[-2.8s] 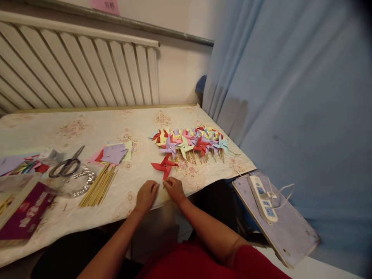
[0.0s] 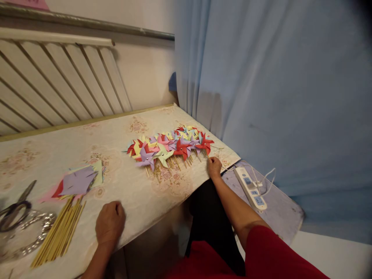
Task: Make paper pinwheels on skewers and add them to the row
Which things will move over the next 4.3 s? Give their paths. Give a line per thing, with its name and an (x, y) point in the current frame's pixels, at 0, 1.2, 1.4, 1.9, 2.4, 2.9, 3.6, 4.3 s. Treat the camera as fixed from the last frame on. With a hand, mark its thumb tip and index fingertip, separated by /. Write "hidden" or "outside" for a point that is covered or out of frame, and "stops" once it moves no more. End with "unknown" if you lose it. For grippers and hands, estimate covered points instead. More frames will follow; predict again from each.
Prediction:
left hand: (119, 204)/(120, 205) (120, 204)/(121, 206) (120, 204)/(121, 206) (118, 206)/(120, 208) (118, 209)/(120, 208) stops
right hand: (210, 160)/(208, 161) (210, 160)/(209, 161) (211, 161)/(210, 161) (212, 165)/(211, 165) (207, 172)/(206, 172) stops

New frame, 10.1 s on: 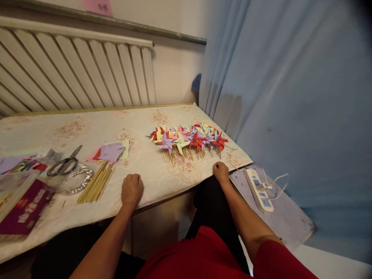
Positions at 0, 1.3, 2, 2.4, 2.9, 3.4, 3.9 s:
right hand: (217, 165)/(215, 166) (223, 161)/(222, 160) stops

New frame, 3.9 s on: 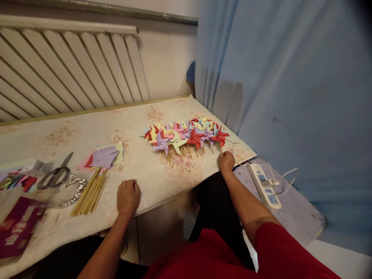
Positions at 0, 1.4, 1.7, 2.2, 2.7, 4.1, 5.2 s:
purple paper square with diagonal slits: (105, 157) (105, 157) (105, 157) (105, 157) (105, 157) (104, 160) (121, 170)
left hand: (136, 184)/(136, 183) (131, 187)/(134, 188) (126, 183)/(129, 185) (118, 181)/(119, 183) (116, 181)/(118, 182) (112, 181)/(114, 181) (109, 176)/(114, 173)
right hand: (222, 154)/(223, 154) (162, 183)/(162, 185) (150, 184)/(149, 186) (121, 173)/(120, 173) (110, 171)/(107, 165) (112, 159)/(115, 162) (128, 172)/(132, 172)

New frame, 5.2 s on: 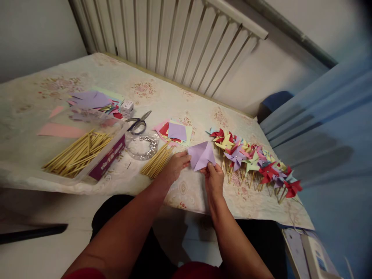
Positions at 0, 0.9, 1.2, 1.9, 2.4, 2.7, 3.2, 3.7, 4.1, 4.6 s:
purple paper square with diagonal slits: (201, 156) (200, 162) (200, 163) (200, 166) (197, 179) stops
left hand: (193, 156)/(192, 154) (190, 157)/(190, 160) (191, 156)/(189, 161) (187, 158)/(188, 162) (188, 163)/(190, 166) (196, 179)/(196, 180) stops
right hand: (208, 163)/(207, 164) (208, 168)/(208, 170) (207, 169)/(208, 172) (208, 170)/(208, 175) (214, 179)/(210, 175) (203, 176)/(197, 172) (198, 172)/(195, 168) stops

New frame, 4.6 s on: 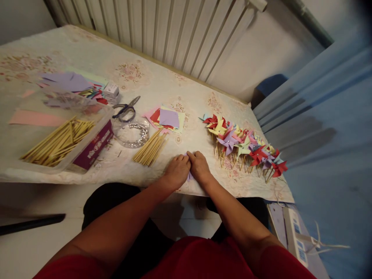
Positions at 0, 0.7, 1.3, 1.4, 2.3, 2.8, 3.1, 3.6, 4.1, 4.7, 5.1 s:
left hand: (188, 166)/(190, 163) (188, 167)/(190, 164) (187, 170)/(193, 164) (187, 170)/(193, 164) (186, 172)/(192, 165) (187, 172)/(192, 164) (187, 172)/(193, 165) (185, 173)/(192, 165) (184, 173)/(190, 166) stops
right hand: (190, 159)/(186, 153) (195, 157)/(189, 150) (207, 174)/(199, 164) (206, 174)/(198, 165) (208, 176)/(203, 168) (206, 174)/(200, 165) (209, 175)/(204, 169) (195, 182)/(188, 175) (194, 183)/(187, 175) (194, 186)/(187, 181) (204, 186)/(194, 181)

